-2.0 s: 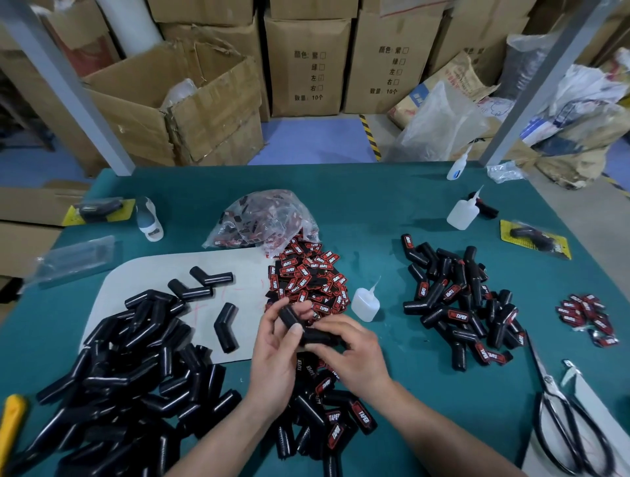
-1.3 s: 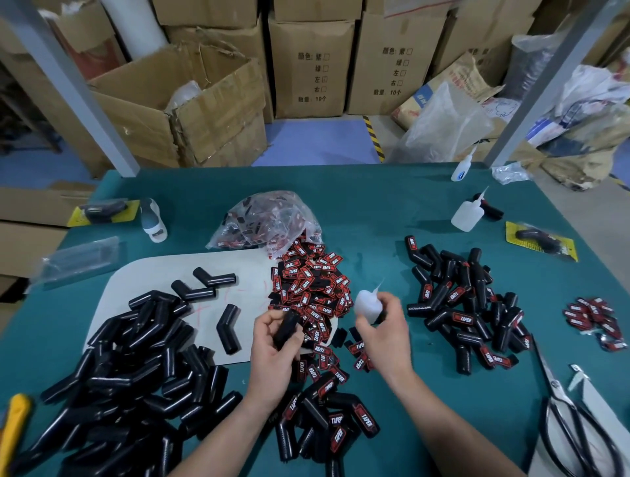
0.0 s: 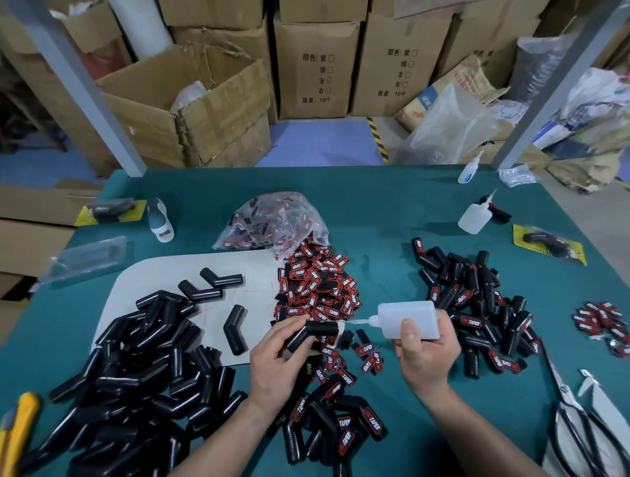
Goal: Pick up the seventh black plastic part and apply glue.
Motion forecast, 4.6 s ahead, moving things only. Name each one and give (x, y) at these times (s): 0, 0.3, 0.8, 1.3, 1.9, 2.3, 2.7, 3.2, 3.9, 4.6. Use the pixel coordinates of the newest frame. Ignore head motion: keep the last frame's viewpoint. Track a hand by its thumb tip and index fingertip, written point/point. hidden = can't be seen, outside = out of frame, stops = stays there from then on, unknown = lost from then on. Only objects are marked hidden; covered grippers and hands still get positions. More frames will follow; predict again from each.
translucent glue bottle with needle tip: (407, 321) (401, 323) (399, 324) (398, 326) (398, 327) (395, 328) (404, 325) (407, 321) (404, 321) (401, 322)
right hand: (406, 315)/(411, 314) (402, 316)/(408, 321) (404, 317)/(405, 322) (402, 320)/(403, 322) (400, 320)/(400, 319) (396, 320)/(395, 321) (401, 320)/(407, 321) stops

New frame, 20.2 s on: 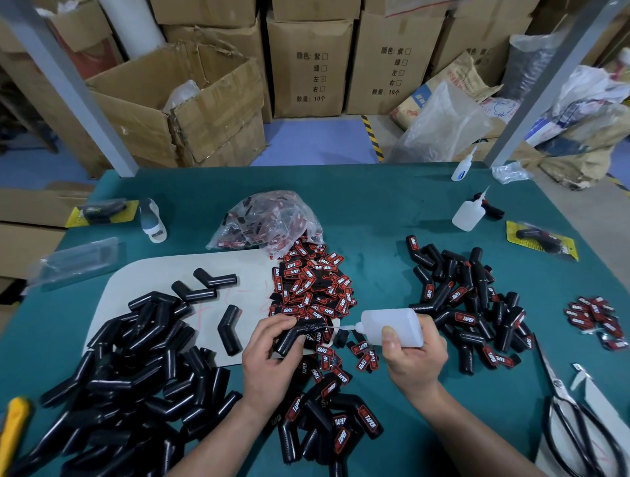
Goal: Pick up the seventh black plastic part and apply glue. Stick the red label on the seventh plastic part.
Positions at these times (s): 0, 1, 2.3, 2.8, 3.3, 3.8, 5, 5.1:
black angled plastic part: (298, 328) (301, 328) (298, 324) (292, 319) (292, 319) (308, 327) (309, 344) (310, 346)
translucent glue bottle with needle tip: (391, 328) (393, 328) (378, 300) stops
small red label: hidden hidden hidden hidden (324, 352) (328, 351) (346, 334) (345, 332)
left hand: (299, 338)/(295, 323) (302, 338)/(298, 320) (300, 335)/(297, 319) (296, 327)/(290, 308) (295, 329)/(289, 312) (307, 338)/(303, 321) (308, 351)/(304, 329) (309, 352)/(301, 329)
right hand: (393, 319)/(394, 321) (395, 318)/(397, 319) (371, 310)/(380, 307) (340, 337)/(337, 334) (322, 353)/(323, 340) (324, 352)/(335, 347) (343, 331)/(341, 322) (345, 329)/(345, 321)

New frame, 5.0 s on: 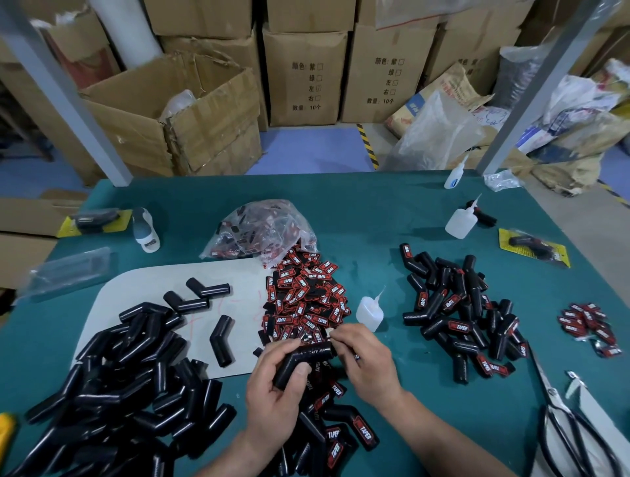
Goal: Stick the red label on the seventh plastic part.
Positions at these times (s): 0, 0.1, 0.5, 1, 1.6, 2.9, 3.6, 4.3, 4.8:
black angled plastic part: (301, 355) (302, 357) (301, 350) (297, 337) stops
small red label: (340, 343) (339, 341) (343, 328) (325, 318) (306, 336) stops
left hand: (300, 362)/(296, 340) (301, 363)/(293, 339) (299, 352)/(293, 335) (301, 346)/(293, 326) (299, 346)/(292, 326) (300, 350)/(294, 328) (301, 347)/(295, 327) stops
right hand: (337, 341)/(334, 331) (338, 339)/(338, 331) (349, 330)/(350, 323) (329, 320)/(328, 314) (314, 333)/(312, 333) (313, 334)/(311, 335) (312, 332)/(309, 332) (318, 327)/(314, 319) (300, 344)/(306, 350)

